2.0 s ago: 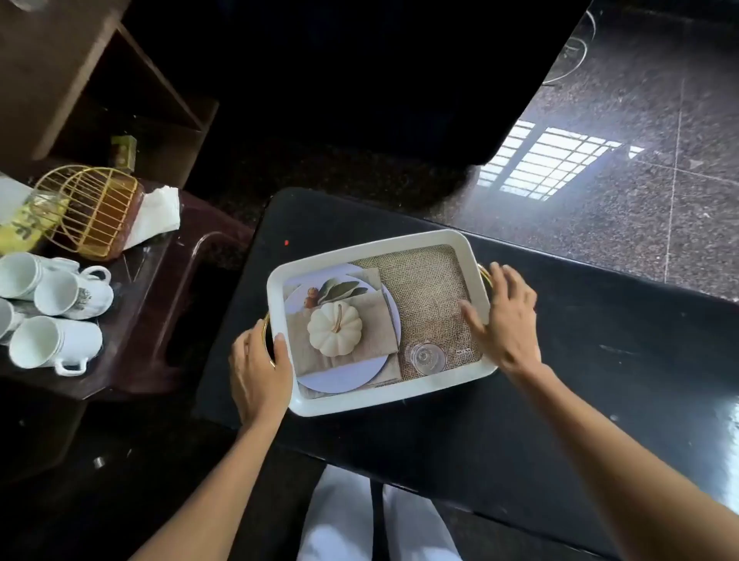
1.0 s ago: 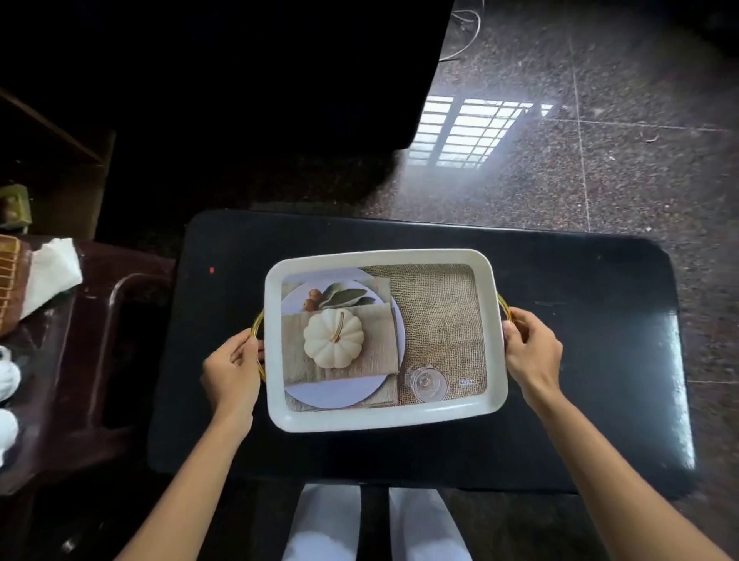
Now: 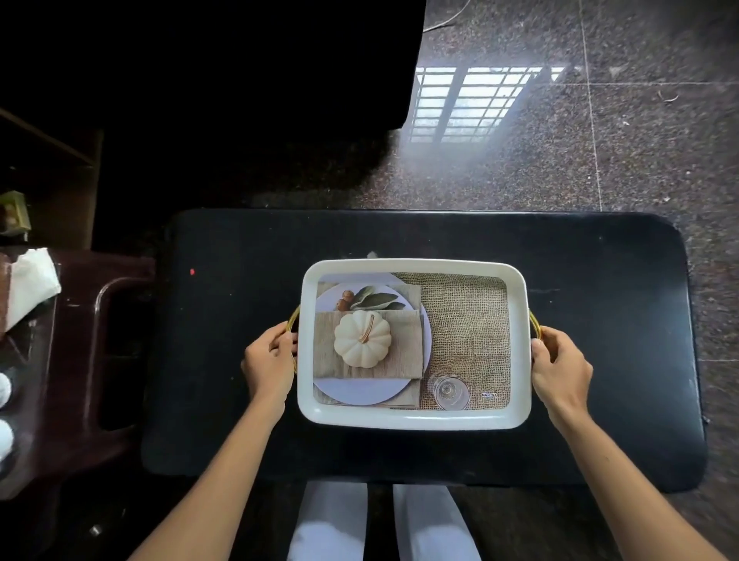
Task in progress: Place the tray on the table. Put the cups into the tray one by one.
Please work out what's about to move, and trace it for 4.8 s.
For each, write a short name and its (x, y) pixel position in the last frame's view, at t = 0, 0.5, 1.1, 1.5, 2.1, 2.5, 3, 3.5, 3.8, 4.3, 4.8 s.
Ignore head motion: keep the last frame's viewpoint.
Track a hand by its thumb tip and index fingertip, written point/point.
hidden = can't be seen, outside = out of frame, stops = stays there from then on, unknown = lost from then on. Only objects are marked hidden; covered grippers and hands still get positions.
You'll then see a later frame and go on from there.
white tray with gold handles: (415, 344) (426, 332) stops
white cup: (3, 440) (3, 440) (3, 440) (3, 440) outside outside (270, 381) (339, 309) (342, 292) stops
left hand: (283, 337)/(286, 324) (260, 384)/(253, 361) outside outside outside outside (214, 390)/(226, 365) (308, 312)/(318, 299) (313, 295)/(320, 281) (309, 294)/(314, 282) (263, 314)/(265, 294)
right hand: (539, 341)/(534, 332) (465, 357)/(470, 336) (182, 419)/(178, 400) outside outside outside (283, 405)/(284, 398) (366, 321)/(368, 311) (369, 302)/(369, 291) (367, 293)/(365, 286) (341, 305)/(345, 274)

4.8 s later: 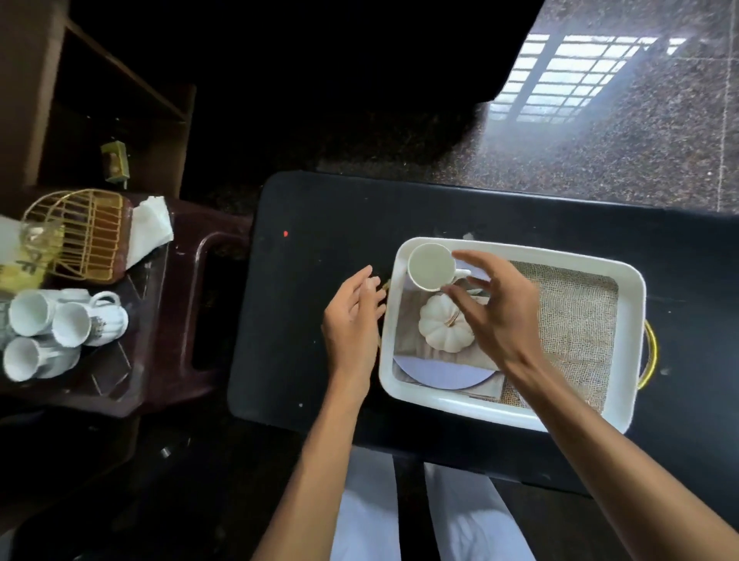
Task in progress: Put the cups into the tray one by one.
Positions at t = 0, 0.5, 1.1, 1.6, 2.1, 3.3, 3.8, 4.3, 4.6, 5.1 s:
white cup: (88, 323) (88, 323) (88, 323) (88, 320) (244, 331) (423, 319) stops
left hand: (367, 285)/(369, 266) (10, 417)/(10, 398) (80, 350)/(90, 341) (63, 345)/(74, 337) (202, 334)/(212, 314) (399, 314)/(413, 310) (299, 314)/(317, 303) outside outside (9, 366)/(7, 362)
right hand: (447, 286)/(457, 254) (218, 340)/(220, 306) (114, 300)/(98, 284) (119, 298)/(105, 294) (281, 330)/(274, 319) (456, 329)/(453, 319) (424, 338)/(421, 310) (166, 354)/(150, 339) (77, 355)/(73, 341) (64, 358)/(59, 347)

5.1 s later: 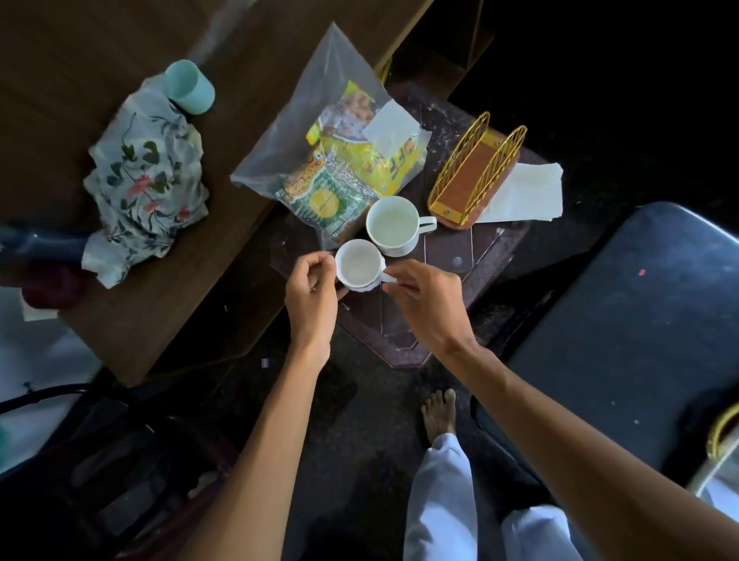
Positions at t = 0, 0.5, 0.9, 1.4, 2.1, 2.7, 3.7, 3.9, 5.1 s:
white cup: (360, 265) (394, 286) (595, 366) outside outside outside hidden hidden outside
white cup: (394, 226) (394, 226) (394, 226) (394, 226) (394, 226) (394, 226) (394, 226) (394, 226) (494, 287)
left hand: (326, 260)/(334, 257) (360, 278)/(376, 264) (583, 362)/(589, 341) outside outside outside (366, 275)/(373, 266) (353, 240)/(351, 229) (472, 279)/(476, 257)
right hand: (389, 285)/(386, 270) (438, 298)/(433, 286) (683, 399)/(680, 391) outside outside outside (554, 324)/(556, 297) (466, 261)/(464, 230) (563, 301)/(559, 295)

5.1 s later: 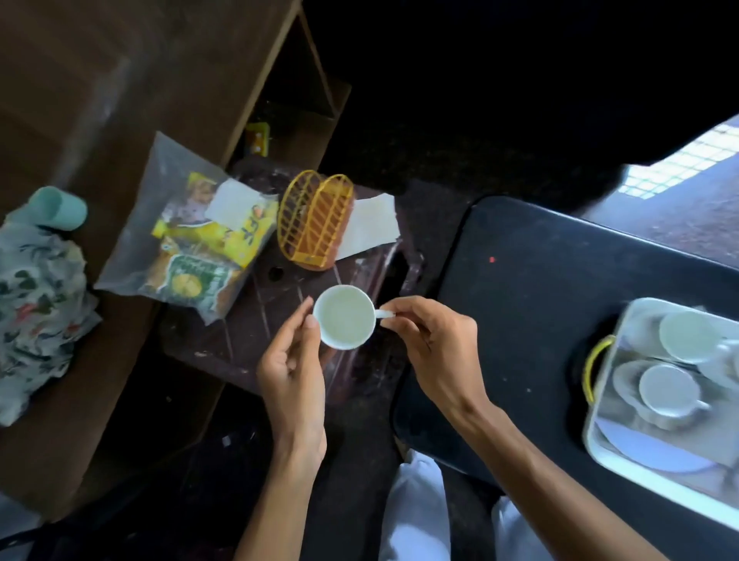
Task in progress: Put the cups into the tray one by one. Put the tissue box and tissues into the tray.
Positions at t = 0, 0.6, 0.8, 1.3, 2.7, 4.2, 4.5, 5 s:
white cup: (344, 317) (715, 408) outside (737, 436) hidden hidden hidden hidden
gold wire tissue holder with wooden base: (315, 220) (315, 220) (315, 220) (315, 220) (315, 220) (299, 219) (271, 225) (257, 237)
white paper tissues: (368, 224) (368, 224) (368, 224) (368, 224) (368, 224) (368, 224) (368, 224) (346, 235)
left hand: (307, 320)/(309, 299) (713, 405)/(714, 383) outside (738, 432)/(734, 416) (479, 387)/(503, 379) (304, 239)/(262, 228) (270, 253)/(237, 246) (258, 264)/(225, 255)
right hand: (391, 314)/(384, 311) outside outside outside (718, 413)/(718, 382) (329, 203)/(319, 164) (353, 182)/(332, 156) (348, 234)/(361, 195)

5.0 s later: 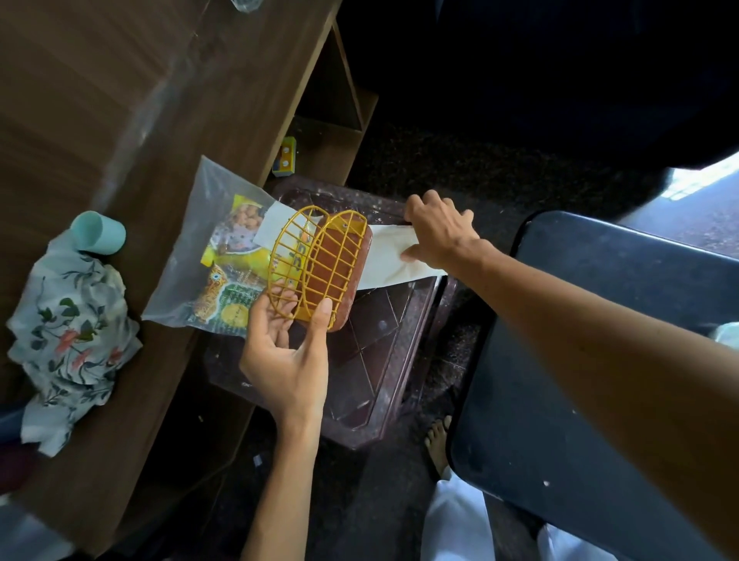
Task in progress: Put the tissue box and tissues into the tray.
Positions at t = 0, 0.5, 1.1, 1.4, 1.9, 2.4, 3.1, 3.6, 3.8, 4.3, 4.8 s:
gold wire tissue holder with wooden base: (322, 268) (315, 271) (405, 286) (611, 357) outside outside outside outside stops
white paper tissues: (398, 257) (392, 258) (576, 295) outside outside outside outside outside outside outside outside
left hand: (324, 297)/(283, 286) (315, 301)/(273, 291) (402, 329)/(362, 290) (607, 401)/(573, 324) outside outside outside outside outside outside outside
right hand: (403, 257)/(415, 214) (409, 248)/(415, 234) (569, 310)/(562, 289) outside outside outside outside outside outside outside outside

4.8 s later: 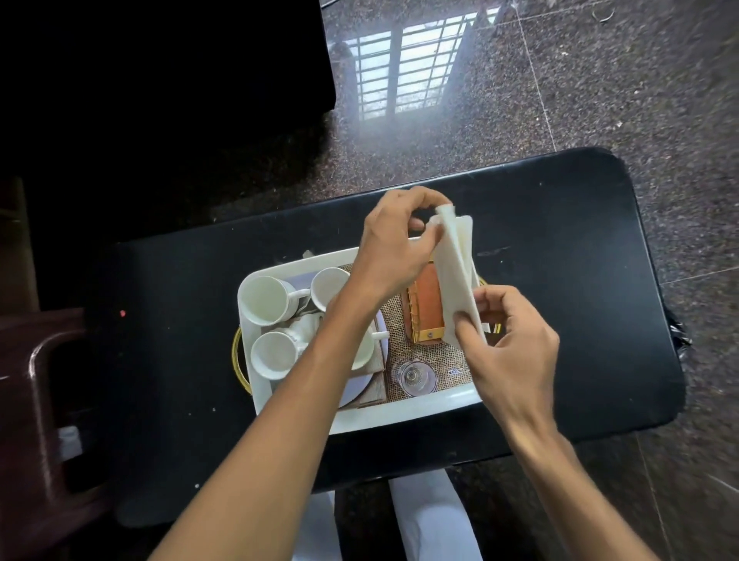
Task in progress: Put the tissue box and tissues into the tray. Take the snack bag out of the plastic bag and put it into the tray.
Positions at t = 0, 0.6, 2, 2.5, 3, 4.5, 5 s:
gold wire tissue holder with wooden base: (426, 303) (426, 303) (420, 289) hidden hidden hidden hidden
white paper tissues: (457, 278) (432, 281) (419, 278) hidden hidden hidden hidden
left hand: (434, 227)/(445, 211) (441, 218)/(425, 208) (352, 267)/(356, 266) unknown
right hand: (458, 312)/(465, 300) (435, 320)/(439, 303) (408, 303)/(444, 278) unknown

